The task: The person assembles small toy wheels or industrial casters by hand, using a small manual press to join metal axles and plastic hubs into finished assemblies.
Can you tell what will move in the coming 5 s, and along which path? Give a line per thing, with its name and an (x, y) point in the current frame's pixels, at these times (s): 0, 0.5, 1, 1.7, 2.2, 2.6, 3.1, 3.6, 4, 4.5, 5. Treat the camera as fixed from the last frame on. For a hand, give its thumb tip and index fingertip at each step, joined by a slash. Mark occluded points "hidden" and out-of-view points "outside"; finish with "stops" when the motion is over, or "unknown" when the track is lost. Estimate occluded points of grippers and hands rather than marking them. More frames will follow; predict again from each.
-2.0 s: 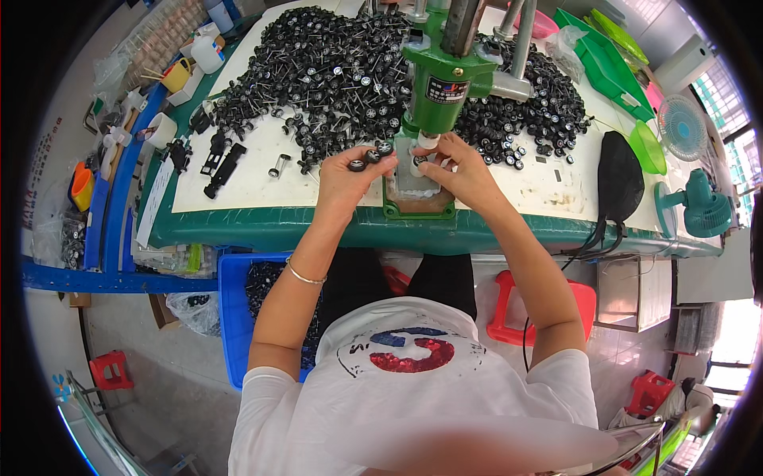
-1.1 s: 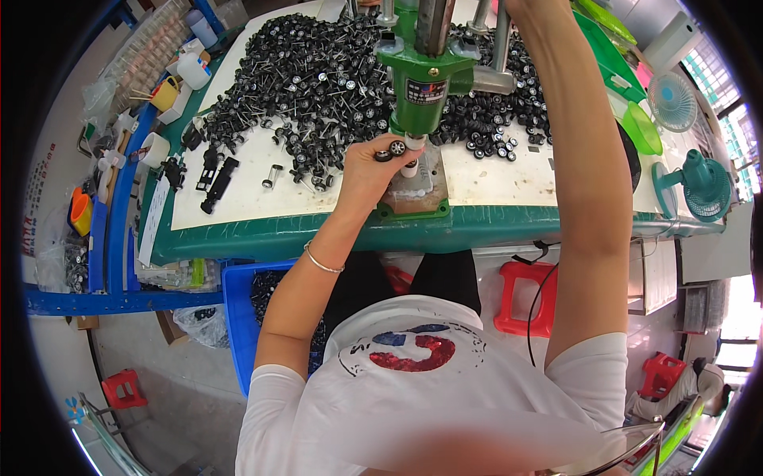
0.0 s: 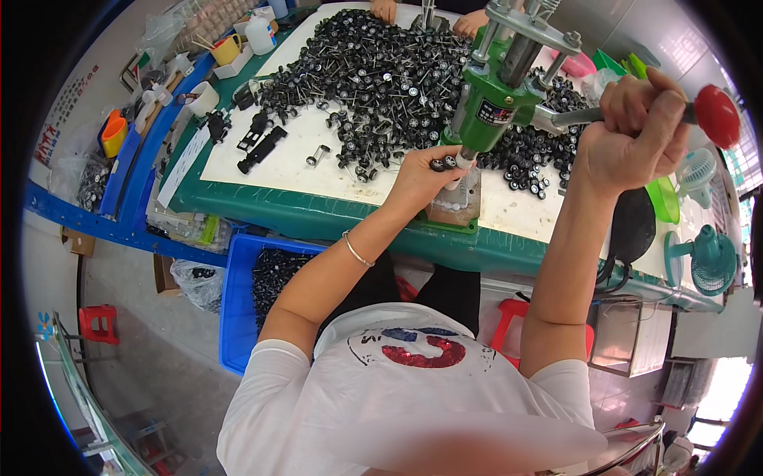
press lever with red knob: (620, 113) (573, 70) (571, 68) (571, 68) (571, 68) (571, 68) (571, 68) (572, 71) (590, 82) (617, 112) (572, 69)
bunch of black wheel axles: (445, 163) (396, 149) (388, 160) (406, 152) (407, 156) (414, 157) (432, 160) (440, 156) (438, 159) (436, 162) (398, 146)
small black wheel: hidden hidden hidden (480, 162) (443, 177) (452, 171) (455, 175) (455, 175) (455, 175) hidden hidden
left hand: (467, 172)/(469, 152) (419, 149)/(415, 149) (397, 164)/(396, 154) (425, 156)/(422, 156) (428, 161)/(424, 156) (432, 164)/(429, 159) (451, 170)/(447, 159) (463, 166)/(461, 155) (459, 169)/(456, 157) (458, 170)/(456, 154) (411, 146)/(405, 137)
right hand: (677, 104)/(649, 68) outside (517, 157)/(520, 148) (483, 161)/(481, 148) (446, 185)/(444, 178) (450, 171)/(449, 170) (527, 125)/(512, 124) outside outside/(605, 6) (675, 99)/(635, 74) (590, 5)/outside

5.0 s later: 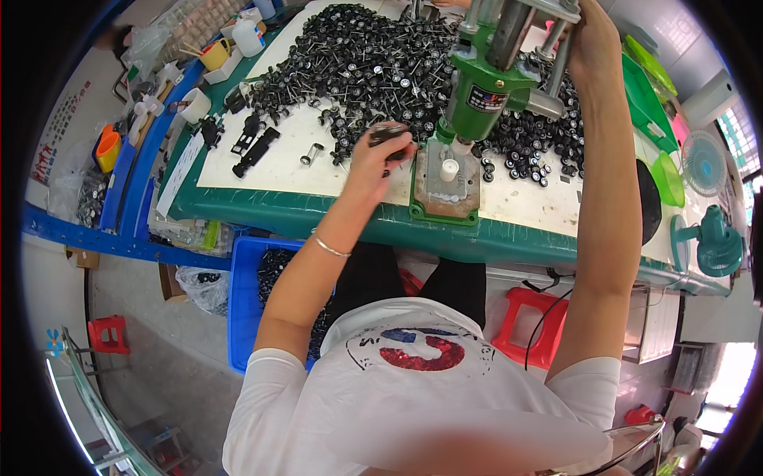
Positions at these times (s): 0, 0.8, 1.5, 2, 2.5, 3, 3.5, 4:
press lever with red knob: (561, 50) (558, 53) (558, 53) (558, 53) (567, 50) (573, 59) (626, 90) (552, 49)
bunch of black wheel axles: (389, 142) (383, 143) (404, 151) (418, 155) (427, 147) (420, 151) (425, 154) (378, 144)
small black wheel: hidden (485, 169) (450, 166) (449, 168) (449, 168) (449, 168) hidden hidden
left hand: (402, 141)/(396, 132) (396, 147)/(379, 143) (425, 157)/(423, 152) (442, 166)/(438, 160) (455, 156)/(453, 143) (452, 161)/(450, 149) (454, 161)/(449, 154) (403, 142)/(399, 142)
right hand: outside (485, 177)/(491, 164) (451, 160)/(450, 155) (500, 133)/(491, 126) outside unknown

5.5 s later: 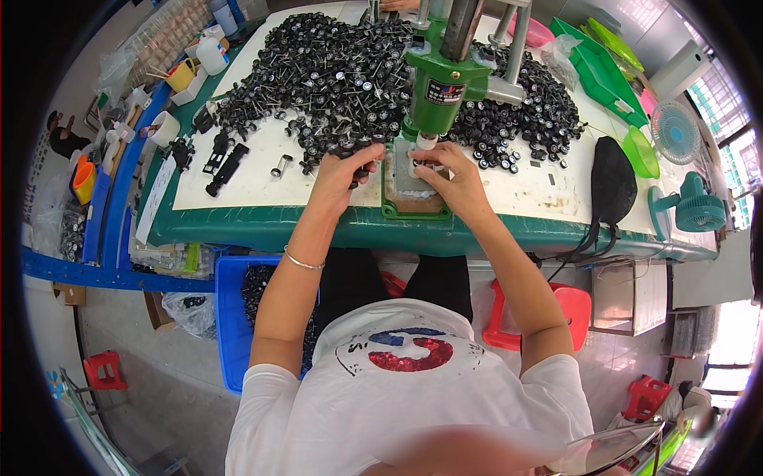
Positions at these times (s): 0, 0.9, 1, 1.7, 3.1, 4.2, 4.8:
press lever with red knob: (520, 38) (520, 38) (515, 35) (519, 42) (584, 76) (568, 32) (527, 36)
bunch of black wheel axles: (361, 167) (387, 145) (387, 145) (391, 148) (391, 155) (399, 149) hidden
left hand: (378, 149)/(378, 151) (419, 152)/(415, 145) (421, 152)/(417, 145) (425, 152)/(420, 144) (423, 158)/(419, 149) (428, 155)/(422, 146) (278, 298)/(271, 287)
right hand: (420, 172)/(416, 157) outside outside outside (649, 66)/(597, 41) outside (549, 13)/(535, 10)

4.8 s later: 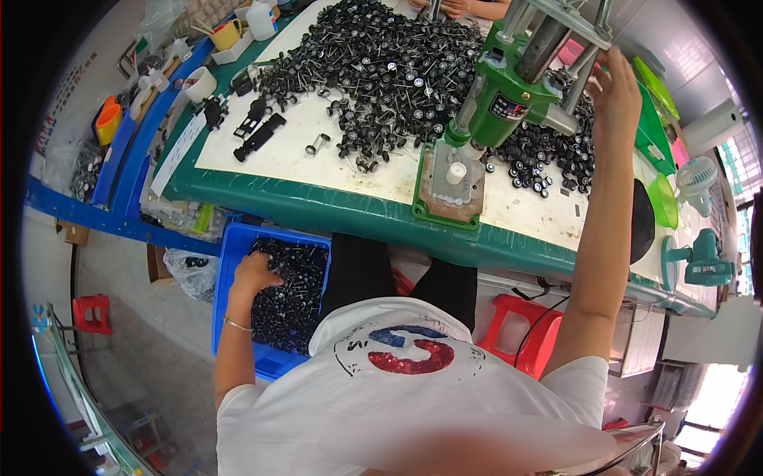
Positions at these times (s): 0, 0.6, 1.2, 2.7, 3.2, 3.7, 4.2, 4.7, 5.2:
press lever with red knob: (585, 69) (578, 74) (578, 74) (578, 74) (582, 73) (612, 92) (646, 116) (580, 72) (583, 83)
bunch of black wheel axles: hidden hidden (398, 143) (460, 157) (460, 158) (460, 162) (458, 161) (383, 134) (400, 141)
small black wheel: hidden (487, 167) (455, 168) (457, 173) (457, 173) (457, 173) hidden hidden hidden
left hand: (286, 276)/(280, 263) (407, 144)/(390, 143) (415, 146)/(414, 141) (462, 164)/(463, 156) (467, 161)/(469, 154) (464, 163)/(466, 158) (463, 165)/(465, 148) (400, 138)/(398, 134) (400, 145)/(405, 138)
right hand: (610, 51)/(597, 45) (489, 175)/(490, 167) (460, 177)/(457, 161) (531, 139)/(537, 120) outside (672, 21)/(647, 30) (689, 94)/(658, 92) (609, 12)/(588, 7) (542, 150)/(541, 145)

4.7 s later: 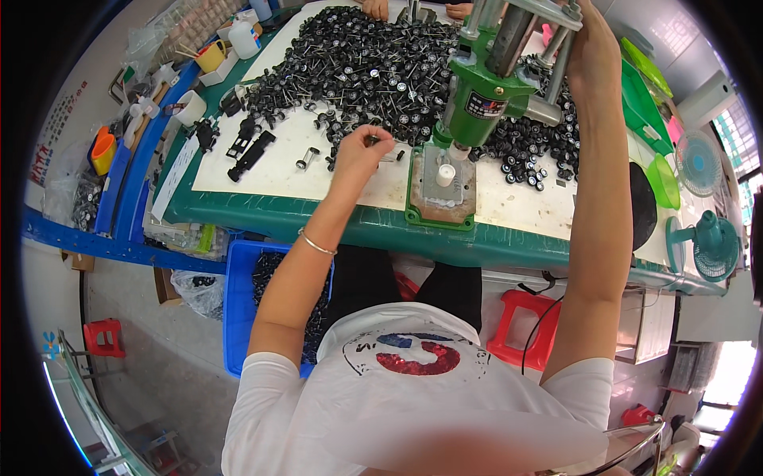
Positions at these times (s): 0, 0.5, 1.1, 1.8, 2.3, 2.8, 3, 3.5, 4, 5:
press lever with red knob: (561, 59) (565, 71) (565, 71) (565, 71) (565, 71) (565, 71) (565, 71) (571, 71) (600, 85) (561, 55)
bunch of black wheel axles: (373, 142) (391, 147) (404, 151) (400, 161) (410, 160) (440, 158) (440, 156) (435, 157) (436, 159) (388, 147)
small black wheel: hidden hidden (498, 176) (503, 201) (448, 172) (448, 174) (448, 174) (448, 174) (448, 174) hidden
left hand: (390, 144)/(388, 140) (391, 151)/(396, 144) (413, 158)/(410, 148) (410, 168)/(408, 160) (421, 168)/(419, 159) (450, 169)/(449, 158) (456, 166)/(457, 156) (455, 164)/(455, 154) (453, 167)/(452, 157) (405, 136)/(401, 136)
right hand: outside (535, 144)/(534, 139) (502, 182)/(503, 171) (500, 205)/(501, 198) (448, 162)/(451, 159) (512, 129)/(496, 130) (577, 66)/(557, 61) outside (645, 24)/(617, 26) (599, 2)/(577, 2)

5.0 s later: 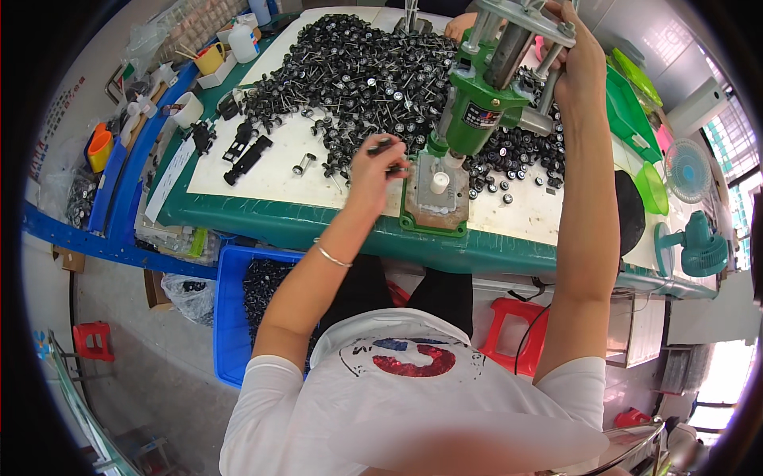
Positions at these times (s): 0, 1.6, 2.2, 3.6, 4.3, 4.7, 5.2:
press lever with red knob: (556, 69) (553, 73) (553, 73) (564, 83) (625, 115) (558, 66) (570, 76)
bunch of black wheel axles: (385, 155) (398, 176) (408, 161) (433, 160) (430, 159) (418, 152) hidden
left hand: (402, 144)/(397, 144) (406, 153)/(411, 157) (426, 175)/(422, 172) (451, 173)/(451, 165) (451, 175)/(444, 168) (437, 169)/(426, 167) (266, 247)/(264, 232)
right hand: (594, 17)/(573, 18) (450, 173)/(447, 169) (476, 180)/(467, 175) outside/(590, 7) (660, 100)/(622, 103) (576, 5)/(558, 2) (569, 107)/(557, 103)

